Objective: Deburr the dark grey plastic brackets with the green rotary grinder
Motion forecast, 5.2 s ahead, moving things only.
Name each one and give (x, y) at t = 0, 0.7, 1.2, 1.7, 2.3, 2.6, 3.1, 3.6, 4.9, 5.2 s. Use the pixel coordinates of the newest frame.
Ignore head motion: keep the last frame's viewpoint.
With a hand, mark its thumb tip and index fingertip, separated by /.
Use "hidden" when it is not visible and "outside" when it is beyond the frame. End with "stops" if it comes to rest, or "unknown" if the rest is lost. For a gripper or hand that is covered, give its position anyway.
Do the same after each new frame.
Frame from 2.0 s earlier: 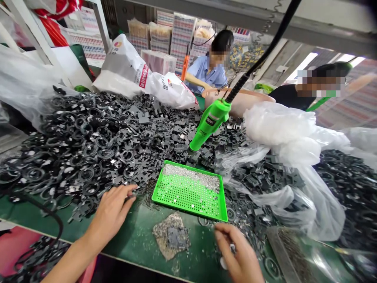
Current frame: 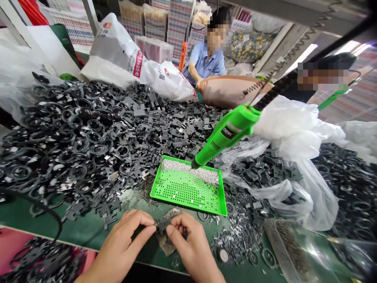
dark grey notched bracket: (166, 227) (176, 236) (180, 230) (175, 235) stops
black plastic ring with metal hinge: hidden hidden hidden hidden (97, 166) (150, 206) (156, 208) (162, 204) (165, 228) (167, 229)
left hand: (152, 225)/(153, 232) (164, 244)/(171, 221) (165, 238)/(176, 229) (158, 225)/(167, 218) (108, 167)/(109, 160) (138, 205)/(149, 202) (149, 202)/(151, 198) (155, 208)/(160, 207) (172, 238)/(174, 221) (170, 231)/(174, 223)
right hand: (169, 226)/(171, 236) (186, 233)/(188, 249) (184, 233)/(188, 247) (186, 232)/(188, 235) (191, 224)/(192, 231) (156, 212)/(155, 204) (171, 217)/(167, 211) (177, 215)/(172, 207) (185, 238)/(176, 220) (173, 235)/(166, 218)

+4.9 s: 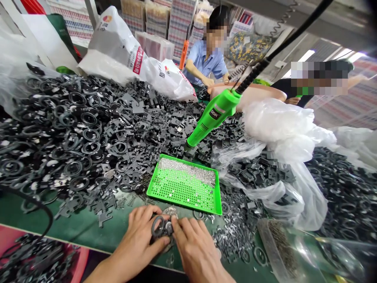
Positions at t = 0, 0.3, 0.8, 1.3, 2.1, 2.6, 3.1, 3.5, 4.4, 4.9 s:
green rotary power tool: (214, 116) (214, 116) (214, 116) (214, 116) (214, 116) (214, 116) (240, 164) (263, 189) (269, 196) (254, 200)
black plastic ring with metal hinge: (161, 226) (162, 228) (165, 229) (165, 229) (165, 231) (169, 231) (169, 231) (169, 231) hidden hidden
grey square cover plate: hidden hidden hidden hidden hidden hidden (160, 173) (157, 220) (174, 238) (170, 238)
left hand: (167, 236)/(170, 220) (166, 229)/(170, 221) (165, 232)/(168, 227) (169, 233)/(169, 228) (166, 233)/(166, 226) (174, 148)/(177, 142) (154, 173)/(160, 167) (156, 230)/(160, 212) (164, 244)/(181, 229) (161, 245)/(174, 228)
right hand: (180, 236)/(171, 218) (169, 233)/(162, 217) (180, 222)/(179, 227) (175, 225)/(180, 231) (184, 167)/(182, 167) (195, 141)/(201, 138) (230, 167)/(222, 156) (225, 187)/(231, 176) (260, 201)/(239, 179) (246, 206)/(229, 183)

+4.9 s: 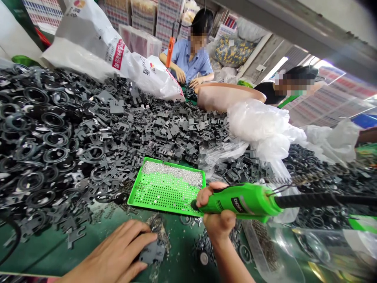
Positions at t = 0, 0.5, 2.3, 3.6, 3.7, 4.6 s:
green rotary power tool: (239, 202) (269, 221) (258, 279) outside outside outside
grey square cover plate: (153, 252) (156, 245) (156, 243) (151, 255) (151, 255) (152, 251)
left hand: (143, 261)/(158, 240) (154, 251)/(154, 232) (156, 248)/(155, 231) (142, 268)/(150, 265) (141, 264)/(150, 262) (146, 263)/(147, 264)
right hand: (229, 213)/(214, 187) (256, 242)/(222, 196) (235, 275)/(201, 246) outside unknown

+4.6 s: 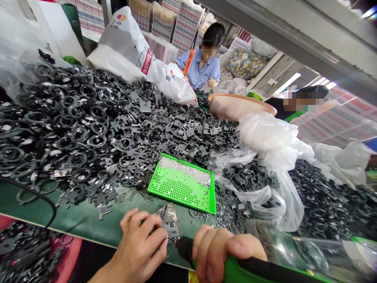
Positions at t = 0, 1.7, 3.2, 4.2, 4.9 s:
green rotary power tool: (256, 271) (225, 231) (253, 271) (255, 202) (251, 177)
grey square cover plate: (171, 230) (164, 231) (167, 230) hidden hidden
left hand: (168, 236)/(167, 239) (169, 244)/(161, 223) (162, 243)/(164, 219) unknown
right hand: (250, 266)/(233, 251) (203, 247)/(176, 217) outside/(204, 248) (255, 216)/(224, 189) (240, 180)/(232, 175)

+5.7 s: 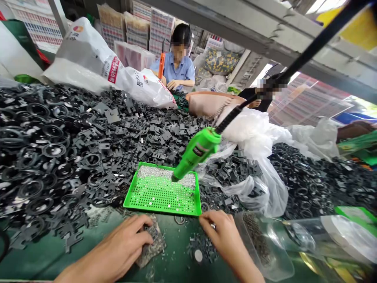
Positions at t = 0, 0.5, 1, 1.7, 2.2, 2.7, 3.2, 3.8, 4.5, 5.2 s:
dark grey notched bracket: (147, 234) (140, 243) (140, 243) (140, 243) (140, 243) (140, 243) (140, 243) (140, 243) (140, 243) (148, 239)
small dark grey slider piece: hidden hidden hidden (143, 235) (143, 235) (148, 249) (148, 236) (145, 206) (148, 218) (154, 237)
left hand: (136, 242)/(152, 247) (123, 231)/(133, 227) (114, 187)/(117, 188) (137, 240)/(140, 223) (137, 245)/(141, 232) (142, 269)/(148, 231) (104, 217)/(106, 216) (124, 198)/(128, 198) (137, 220)/(140, 225) (141, 250)/(146, 226)
right hand: (199, 217)/(199, 223) (199, 223)/(200, 231) (182, 229)/(180, 228) (147, 242)/(144, 248) (149, 241)/(149, 230) (157, 249)/(155, 257) (155, 241)/(153, 246) (150, 210)/(148, 215) (155, 221)/(157, 232) (162, 238)/(164, 252)

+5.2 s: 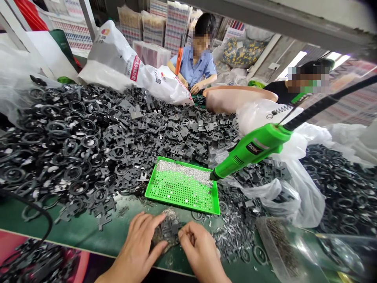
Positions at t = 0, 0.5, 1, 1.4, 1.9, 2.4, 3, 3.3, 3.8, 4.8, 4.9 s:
black plastic ring with metal hinge: hidden hidden (117, 179) (150, 188) (153, 194) (149, 196) (151, 198) (151, 200) (166, 234) (168, 225) (159, 226)
left hand: (161, 239)/(166, 217) (160, 239)/(171, 229) (118, 179)/(121, 175) (151, 191)/(155, 178) (155, 193)/(158, 186) (152, 183)/(152, 188) (145, 197)/(145, 204) (142, 205)/(143, 211) (162, 219)/(163, 223) (163, 234)/(165, 219) (164, 234)/(166, 220)
right hand: (181, 231)/(183, 244) (180, 223)/(186, 231) (173, 216)/(175, 222) (159, 195)/(153, 186) (166, 198)/(164, 191) (167, 194)/(164, 193) (154, 204)/(149, 196) (162, 195)/(157, 194) (168, 240)/(161, 236) (183, 234)/(177, 224) (176, 233)/(169, 223)

